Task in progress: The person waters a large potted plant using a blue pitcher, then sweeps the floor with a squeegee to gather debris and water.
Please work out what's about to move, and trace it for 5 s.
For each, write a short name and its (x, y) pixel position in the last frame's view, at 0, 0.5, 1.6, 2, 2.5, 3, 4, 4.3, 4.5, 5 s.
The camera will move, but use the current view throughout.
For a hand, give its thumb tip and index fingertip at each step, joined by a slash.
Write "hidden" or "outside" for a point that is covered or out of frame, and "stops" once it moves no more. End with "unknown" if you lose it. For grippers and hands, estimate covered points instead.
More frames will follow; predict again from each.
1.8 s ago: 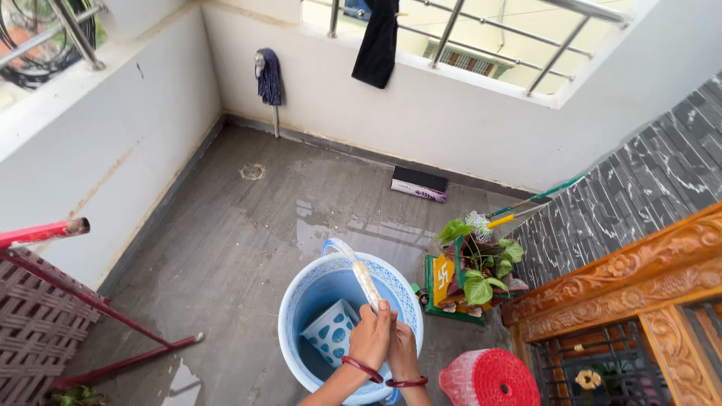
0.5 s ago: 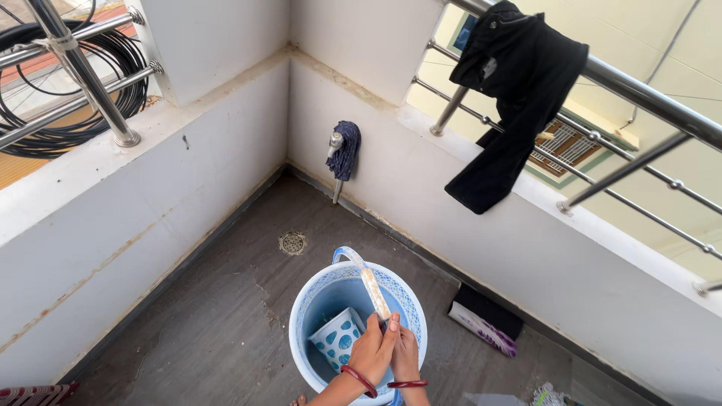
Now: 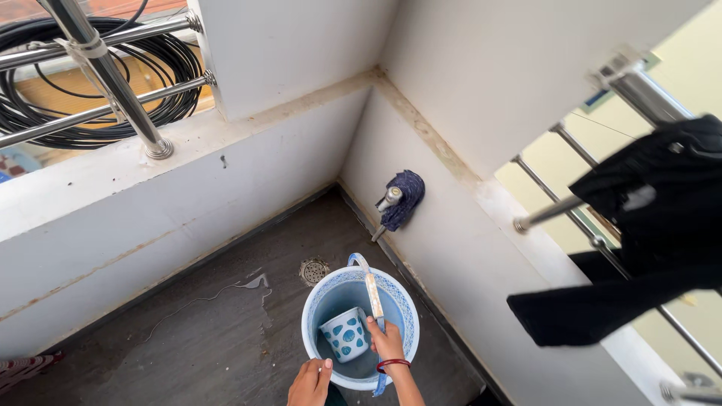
blue and white bucket with spotted mug inside: (359, 327) (350, 242) (322, 231) (322, 231) (322, 231) hidden hidden hidden hidden hidden
left hand: (328, 363)/(327, 366) (326, 324)/(322, 329) (279, 305)/(279, 313) (258, 332)/(258, 340) outside outside outside outside outside outside
right hand: (369, 317)/(369, 330) (352, 252)/(351, 254) (310, 294)/(309, 300) (307, 313)/(308, 319) (203, 347)/(207, 351) (60, 361)/(48, 367) outside outside outside outside

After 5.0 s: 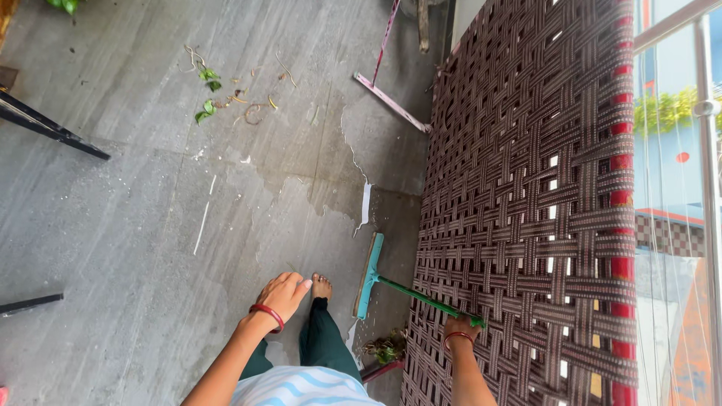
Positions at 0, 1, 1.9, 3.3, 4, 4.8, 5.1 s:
turquoise squeegee with green handle: (408, 292) (358, 245) (253, 135) (271, 55) (241, 65) (221, 69) (195, 59)
black metal gate panel with gold bars: (45, 126) (45, 126) (45, 126) (45, 126) (45, 126) outside outside
left hand: (306, 283)/(299, 284) (316, 262)/(317, 268) (259, 103)/(260, 112) outside/(116, 0) outside outside outside
right hand: (452, 325)/(453, 314) (372, 255)/(372, 255) (241, 47)/(249, 79) outside outside (133, 4)/(131, 13) outside

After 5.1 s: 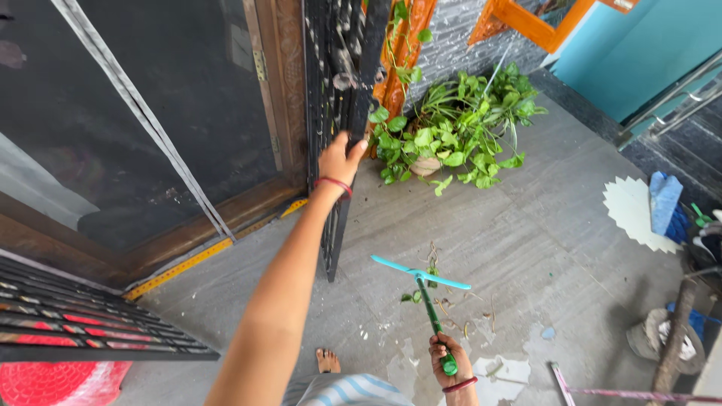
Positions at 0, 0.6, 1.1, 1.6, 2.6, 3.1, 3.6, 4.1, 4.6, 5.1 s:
turquoise squeegee with green handle: (430, 308) (387, 288) (382, 308) (374, 312) (389, 297) (394, 289) (383, 234) (384, 205) (397, 213) (407, 286)
black metal gate panel with gold bars: (342, 130) (326, 134) (296, 145) (281, 152) (240, 149) (216, 173) (214, 189) (223, 211) (231, 222) (234, 216)
left hand: (364, 143)/(352, 139) (326, 158)/(317, 152) (275, 161)/(266, 155) (242, 161)/(220, 142) (295, 171)/(271, 146) (283, 185)/(260, 162) (279, 178)/(267, 159) (280, 179)/(265, 167) stops
right hand: (441, 328)/(436, 333) (399, 311)/(395, 315) (389, 332)/(383, 336) (380, 340)/(376, 343) (398, 333)/(388, 335) (394, 329)/(397, 333) (393, 269)/(393, 274) (392, 239)/(392, 241) (404, 251)/(404, 254) (413, 327)/(419, 330)

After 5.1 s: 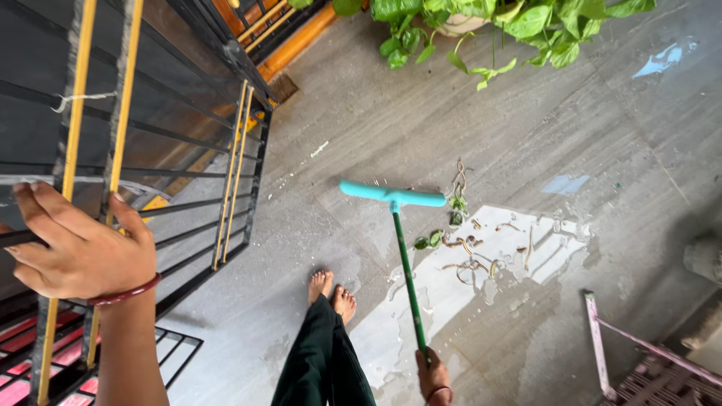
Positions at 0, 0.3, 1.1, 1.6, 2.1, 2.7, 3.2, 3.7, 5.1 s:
turquoise squeegee with green handle: (407, 274) (379, 191) (389, 276) (424, 299) (370, 151) (425, 173) (441, 142) (428, 256) (436, 240)
black metal gate panel with gold bars: (118, 192) (113, 197) (117, 199) (117, 198) (189, 125) stops
left hand: (105, 219)/(38, 201) (100, 224)/(35, 207) (93, 219)/(25, 203) (101, 227)/(30, 211) (196, 264)/(114, 272) (351, 267)/(332, 238) (354, 265)/(339, 236) (358, 263)/(346, 231) (367, 263)/(353, 237)
right hand: (416, 345)/(423, 339) (385, 264)/(390, 260) (425, 356)/(430, 343) (441, 377)/(446, 372) (408, 212)/(414, 224) (445, 247)/(449, 254) (459, 209)/(465, 220) (432, 321)/(433, 335) (433, 315)/(430, 335)

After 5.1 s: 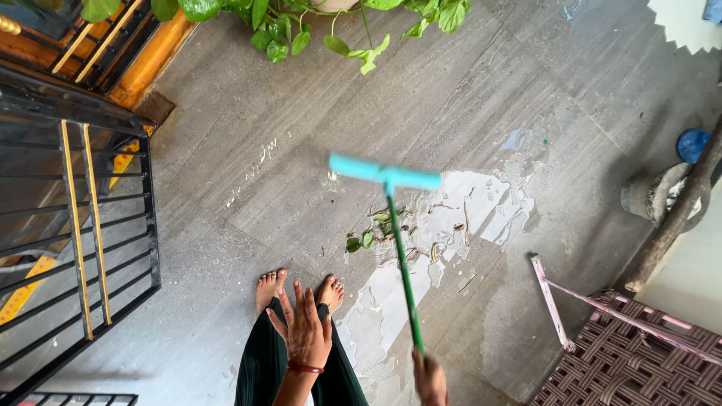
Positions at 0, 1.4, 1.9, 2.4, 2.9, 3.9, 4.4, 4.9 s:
turquoise squeegee with green handle: (402, 259) (410, 290) (365, 196) (461, 324) (391, 302) (474, 350) (444, 341) (374, 258)
loose green leaves and twigs: (389, 228) (389, 228) (389, 228) (399, 248) (414, 291) (464, 290) (475, 334) (475, 334)
left hand: (327, 315)/(306, 290) (335, 322)/(318, 290) (333, 327)/(315, 300) (313, 370)/(293, 343) outside outside outside outside
right hand: (413, 343)/(415, 363) (408, 375)/(415, 374) (391, 266)/(396, 270) outside (410, 401)/(419, 390) outside outside (404, 311)/(406, 309)

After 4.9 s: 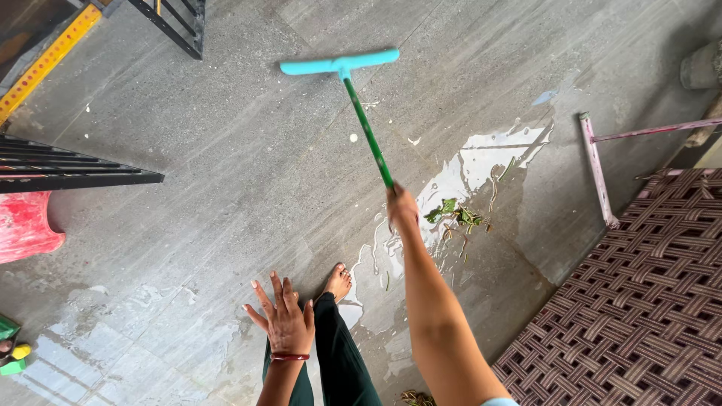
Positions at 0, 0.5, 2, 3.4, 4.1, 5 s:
turquoise squeegee with green handle: (367, 127) (438, 298) (398, 240) (355, 76) (405, 99) outside
loose green leaves and twigs: (457, 217) (477, 209) (443, 237) stops
left hand: (309, 302)/(285, 281) (318, 300)/(296, 278) (375, 286)/(375, 258) (377, 162)/(365, 128) (459, 200)/(463, 181) outside
right hand: (388, 187)/(390, 188) (457, 371)/(463, 371) (417, 330)/(425, 335) (393, 167)/(396, 185) (461, 180)/(449, 179) outside

